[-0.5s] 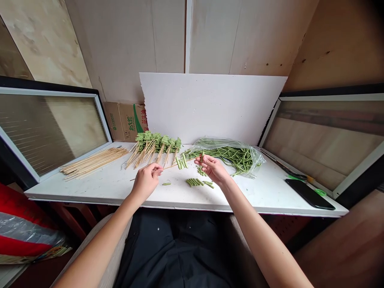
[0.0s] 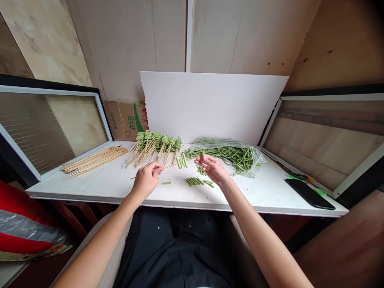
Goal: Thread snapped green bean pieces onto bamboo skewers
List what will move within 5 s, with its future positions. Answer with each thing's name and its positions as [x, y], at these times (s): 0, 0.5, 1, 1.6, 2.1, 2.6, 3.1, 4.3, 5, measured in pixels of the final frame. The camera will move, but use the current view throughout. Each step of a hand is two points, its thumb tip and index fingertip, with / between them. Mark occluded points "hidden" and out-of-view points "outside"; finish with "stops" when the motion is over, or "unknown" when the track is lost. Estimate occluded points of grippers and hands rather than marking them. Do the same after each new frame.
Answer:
green bean piece: [202, 157] [202, 157] [202, 156] [201, 157] [199, 156] [197, 156] [187, 159] hidden hidden
green bean piece: [167, 183] [167, 183] [167, 183] [167, 183] [167, 183] [167, 183] [167, 183] [200, 156] [199, 158]
right hand: [202, 156]/[200, 158] [202, 157]/[200, 158] [202, 158]/[200, 159] [201, 157]/[200, 158] [199, 157]/[198, 159] [196, 158]/[196, 161] [194, 159]/[190, 161] [202, 158]/[201, 155] [201, 158]/[199, 158]

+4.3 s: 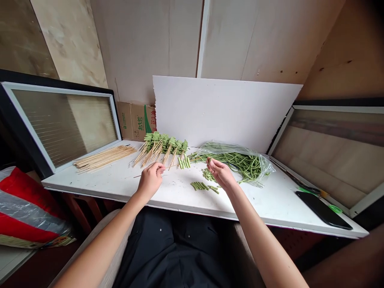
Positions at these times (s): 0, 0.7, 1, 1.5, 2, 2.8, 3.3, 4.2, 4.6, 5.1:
green bean piece: hidden hidden hidden hidden hidden hidden hidden [220, 187] [221, 188] [213, 166]
right hand: [209, 163]/[208, 160] [208, 163]/[206, 162] [208, 162]/[206, 162] [207, 163]/[204, 162] [204, 163]/[203, 164] [207, 160]/[206, 162] [204, 162]/[203, 164] [209, 175]/[210, 172] [221, 192]/[220, 186] [214, 168]/[212, 168]

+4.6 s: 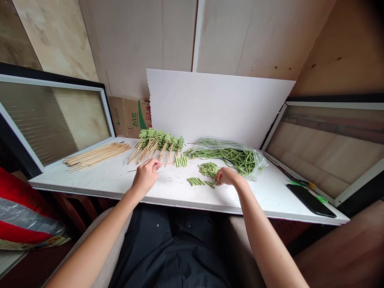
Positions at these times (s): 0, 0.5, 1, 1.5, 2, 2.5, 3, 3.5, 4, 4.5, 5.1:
bamboo skewer with green bean pieces: [165, 165] [166, 164] [169, 164] [170, 165] [169, 165] [169, 165] [168, 165] [166, 165] [167, 165] [168, 165] [172, 168]
green bean piece: [217, 182] [209, 161] [208, 157] [208, 157] [208, 156] [206, 157] [205, 156] stops
left hand: [155, 166]/[160, 167] [156, 165]/[161, 166] [159, 165]/[163, 167] [160, 165]/[164, 167] [160, 166]/[164, 167] [159, 166]/[164, 167] [157, 167]/[164, 168] [156, 168]/[163, 168] [156, 168]/[162, 169] [155, 170]/[164, 168] [167, 171]/[168, 174]
right hand: [217, 187]/[216, 181] [210, 163]/[208, 163] [210, 159]/[209, 159] [209, 157]/[206, 158] [208, 158]/[206, 158] [206, 157]/[205, 158] [204, 155]/[204, 156] [202, 156]/[202, 161] [200, 157]/[200, 156] stops

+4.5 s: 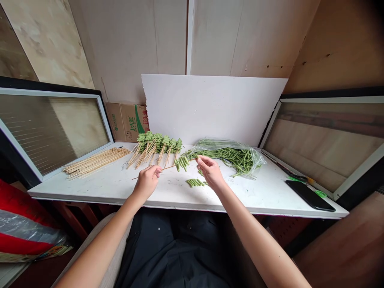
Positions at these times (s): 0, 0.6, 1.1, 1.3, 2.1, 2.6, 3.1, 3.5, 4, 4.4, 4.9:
green bean piece: hidden hidden hidden hidden [208, 183] [204, 159] [202, 155] [201, 155] [199, 155] [200, 155] [193, 159]
left hand: [153, 174]/[162, 171] [165, 174]/[167, 177] [163, 173]/[167, 176] [162, 171]/[165, 174] stops
right hand: [197, 160]/[197, 157] [199, 157]/[199, 158] [193, 161]/[193, 163] [194, 160]/[193, 159] [208, 186]/[209, 184] [205, 160]/[203, 163] [203, 156]/[199, 157] [203, 156]/[200, 157] [200, 157]/[198, 160] [200, 157]/[199, 158] [194, 160]/[193, 163]

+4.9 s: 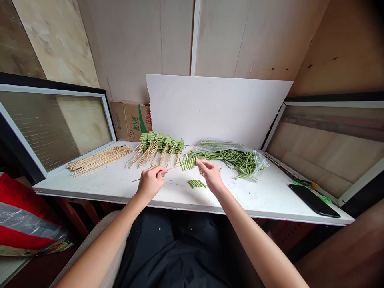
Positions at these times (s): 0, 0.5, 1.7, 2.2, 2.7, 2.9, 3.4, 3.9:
green bean piece: [212, 187] [213, 187] [203, 156] stops
right hand: [197, 161]/[196, 164] [212, 191]/[214, 185] [207, 160]/[204, 161] [206, 161]/[204, 159] [203, 161]/[202, 161] [203, 159]/[202, 159] stops

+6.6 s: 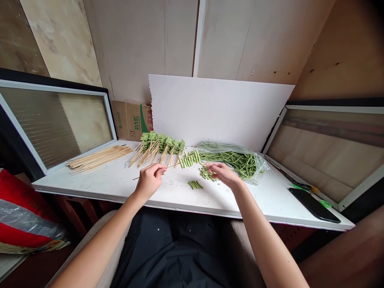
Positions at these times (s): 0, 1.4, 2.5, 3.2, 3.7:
right hand: [207, 167]/[206, 169] [205, 159]/[205, 161] [203, 158]/[203, 161] [203, 159]/[202, 162] [200, 161]/[199, 162]

